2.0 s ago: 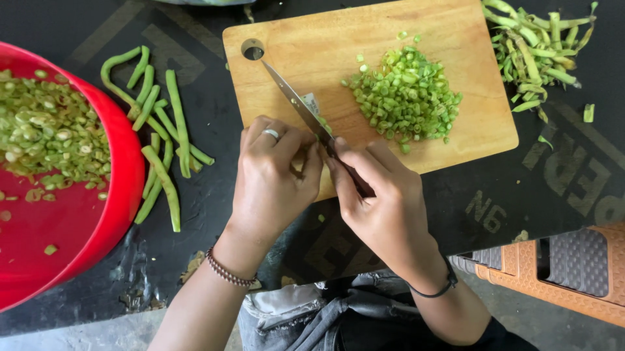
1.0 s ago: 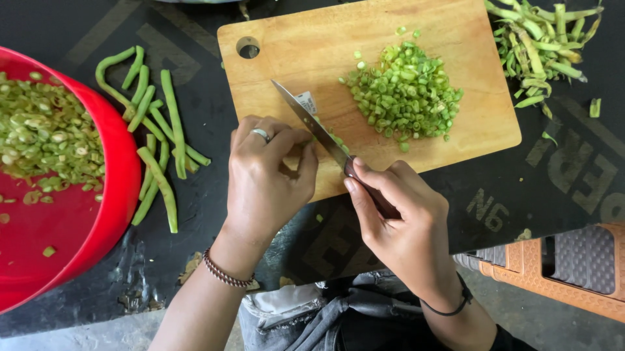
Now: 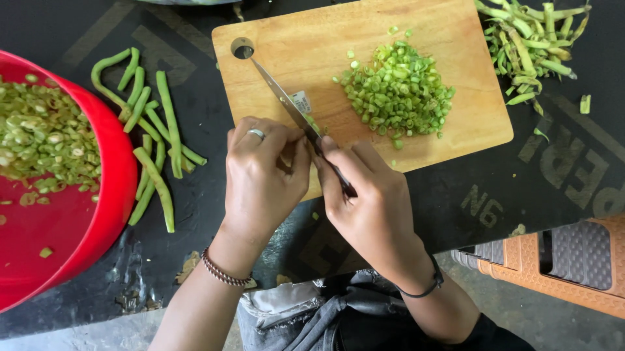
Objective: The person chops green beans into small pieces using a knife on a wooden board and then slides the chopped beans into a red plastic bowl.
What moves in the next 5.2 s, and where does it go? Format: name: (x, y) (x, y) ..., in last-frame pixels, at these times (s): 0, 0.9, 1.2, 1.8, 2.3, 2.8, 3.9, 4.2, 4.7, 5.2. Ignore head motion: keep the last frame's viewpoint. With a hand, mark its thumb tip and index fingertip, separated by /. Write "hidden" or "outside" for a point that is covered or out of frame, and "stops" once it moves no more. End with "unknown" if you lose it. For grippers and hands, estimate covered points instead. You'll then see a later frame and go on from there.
knife with brown handle: (307, 130) (330, 152) (374, 133) (339, 154) (311, 133) (336, 148) (314, 136) (310, 131) (346, 151) (338, 163)
left hand: (300, 141)/(298, 137) (305, 138)/(302, 137) (313, 147)/(310, 142) (310, 147)/(308, 145) (310, 149)/(307, 149) (308, 148)/(306, 147) (306, 148)/(304, 147) (306, 147)/(301, 149) (313, 148)/(307, 141) (267, 132)/(260, 102)
right hand: (324, 163)/(323, 145) (346, 179)/(351, 166) (383, 154)/(393, 146) (354, 183)/(360, 166) (331, 169)/(330, 150) (351, 176)/(357, 161) (332, 169)/(334, 151) (328, 164)/(329, 148) (360, 181)/(365, 165) (354, 191)/(360, 173)

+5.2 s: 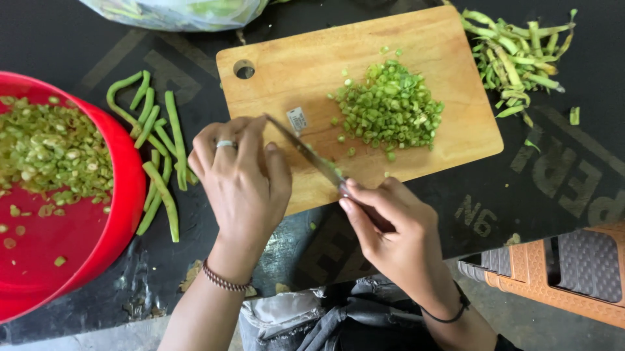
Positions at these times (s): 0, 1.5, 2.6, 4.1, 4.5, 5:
knife with brown handle: (330, 175) (422, 124) (429, 149) (416, 203) (448, 206) (479, 224)
wooden cutting board: (359, 111) (359, 111) (348, 145) (316, 188) (346, 207) (357, 238)
pile of chopped green beans: (390, 107) (385, 117) (389, 142) (349, 190) (377, 212) (388, 237)
left hand: (265, 149)/(258, 122) (302, 161)/(255, 113) (258, 214)/(240, 199) (237, 321)/(219, 301) (267, 328)/(255, 319) (290, 332)/(273, 285)
right hand: (346, 202)/(351, 185) (441, 145)/(443, 126) (459, 165)/(443, 140) (443, 218)/(417, 217) (469, 227)/(444, 211) (498, 241)/(471, 215)

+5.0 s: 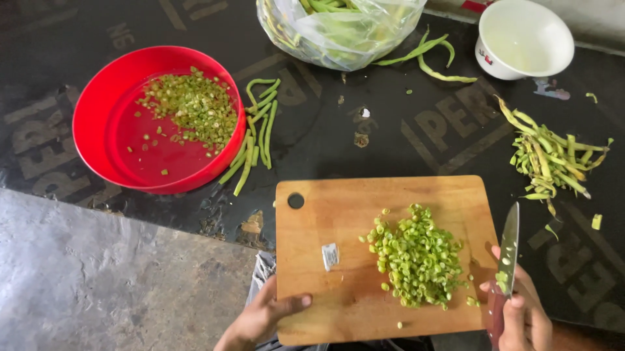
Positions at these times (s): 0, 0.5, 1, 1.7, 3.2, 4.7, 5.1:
knife with brown handle: (505, 278) (512, 254) (372, 102) (172, 229) (173, 184) (151, 183) (183, 137)
wooden cutting board: (388, 256) (374, 253) (216, 197) (44, 244) (26, 244) (32, 245) (22, 242)
pile of chopped green beans: (417, 256) (414, 254) (272, 159) (110, 159) (90, 153) (101, 138) (103, 129)
left hand: (307, 302)/(302, 268) (281, 330)/(287, 268) (189, 330)/(183, 277) outside/(60, 317) outside/(29, 313) (92, 341)/(59, 312) (82, 338)/(59, 302)
right hand: (519, 295)/(499, 270) (530, 280)/(510, 266) (406, 135)/(389, 136) (210, 236)/(212, 216) (207, 195)/(210, 179) (190, 197)/(183, 174) (208, 153)/(206, 134)

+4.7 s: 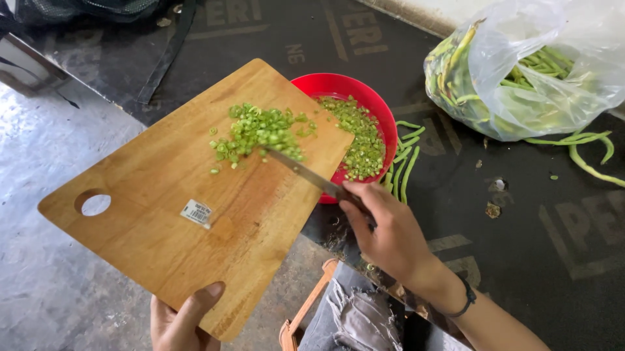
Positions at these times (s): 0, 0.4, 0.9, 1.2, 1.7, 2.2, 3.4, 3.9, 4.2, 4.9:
knife with brown handle: (320, 182) (361, 157) (238, 185) (267, 147) (326, 145) (268, 197) (369, 135) (384, 163) (444, 157) outside
wooden cutting board: (210, 193) (214, 189) (220, 192) (214, 194) (201, 194) (204, 196) (180, 211) (177, 218) (221, 216) (486, 304)
pile of chopped green beans: (260, 133) (263, 126) (267, 130) (276, 125) (340, 123) (364, 141) stops
left hand: (218, 287)/(198, 252) (222, 281)/(208, 244) (233, 286)/(215, 242) (234, 288)/(213, 244) (231, 288)/(206, 247) (231, 291)/(208, 247) (236, 304)/(222, 257) (275, 313)/(281, 258) (313, 331)/(342, 273) (381, 317)/(412, 280)
right hand: (344, 205)/(347, 184) (376, 176)/(380, 161) (260, 231)/(258, 195) (280, 179)/(281, 152) (334, 165)/(333, 150) (295, 238)/(290, 204) (381, 158)/(386, 142) (394, 176)/(398, 162) (452, 179)/(463, 162) outside

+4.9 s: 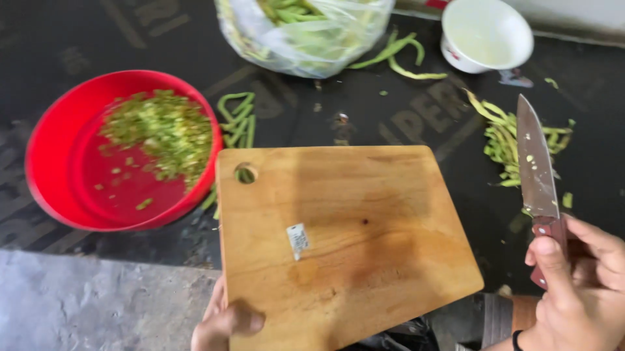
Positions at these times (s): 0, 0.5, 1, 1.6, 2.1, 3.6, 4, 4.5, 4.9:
knife with brown handle: (540, 190) (563, 224) (539, 227) (470, 221) (264, 164) (257, 170) (387, 160) (463, 195) (445, 207)
wooden cutting board: (342, 244) (378, 218) (388, 211) (397, 207) (408, 190) stops
small bunch of green beans: (248, 135) (248, 135) (248, 135) (248, 135) (248, 135) (248, 135) (267, 145) (293, 147) (405, 188)
left hand: (245, 323)/(274, 259) (287, 254)/(308, 223) (305, 207)/(295, 211) (308, 198)/(285, 213) (322, 232)/(289, 171) (151, 170)/(126, 166) (288, 186)/(275, 164) (287, 176)/(284, 156) (389, 216)/(393, 193)
right hand: (541, 239)/(567, 228) (565, 271)/(591, 263) (545, 266)/(566, 252) (470, 240)/(486, 224) (303, 188)/(304, 182) (290, 179)/(294, 159) (415, 182)/(413, 170) (486, 216)/(478, 206) (454, 232)/(466, 214)

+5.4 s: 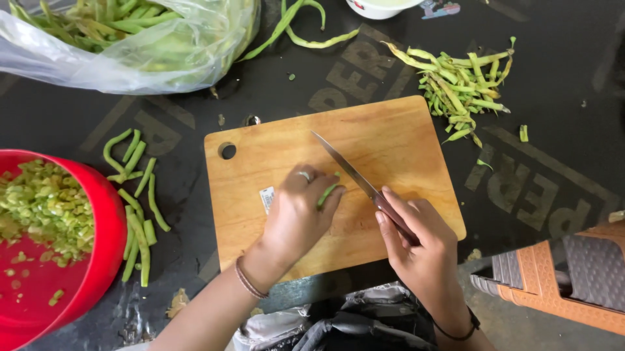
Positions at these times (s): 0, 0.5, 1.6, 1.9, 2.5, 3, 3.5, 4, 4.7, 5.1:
knife with brown handle: (369, 190) (359, 191) (359, 194) (354, 191) (345, 184) (361, 202) (342, 178) (352, 208) (355, 204) (337, 186)
small bunch of green beans: (327, 191) (332, 176) (327, 176) (327, 177) (327, 176) (328, 179) (329, 181) stops
left hand: (339, 192)/(335, 181) (333, 189)/(333, 181) (333, 188)/(331, 185) (333, 188)/(331, 187) (330, 193)/(330, 188) (332, 190)/(330, 192) (335, 194)/(333, 193) (328, 192)/(324, 197) (330, 195)/(326, 201) (332, 200)/(326, 203)
right hand: (380, 214)/(385, 189) (372, 214)/(375, 190) (370, 221)/(375, 201) (368, 219)/(371, 196) (362, 216)/(360, 188) (373, 229)/(379, 208) (358, 209)/(361, 183) (364, 232)/(366, 207) (366, 232)/(370, 209) (356, 218)/(350, 189)

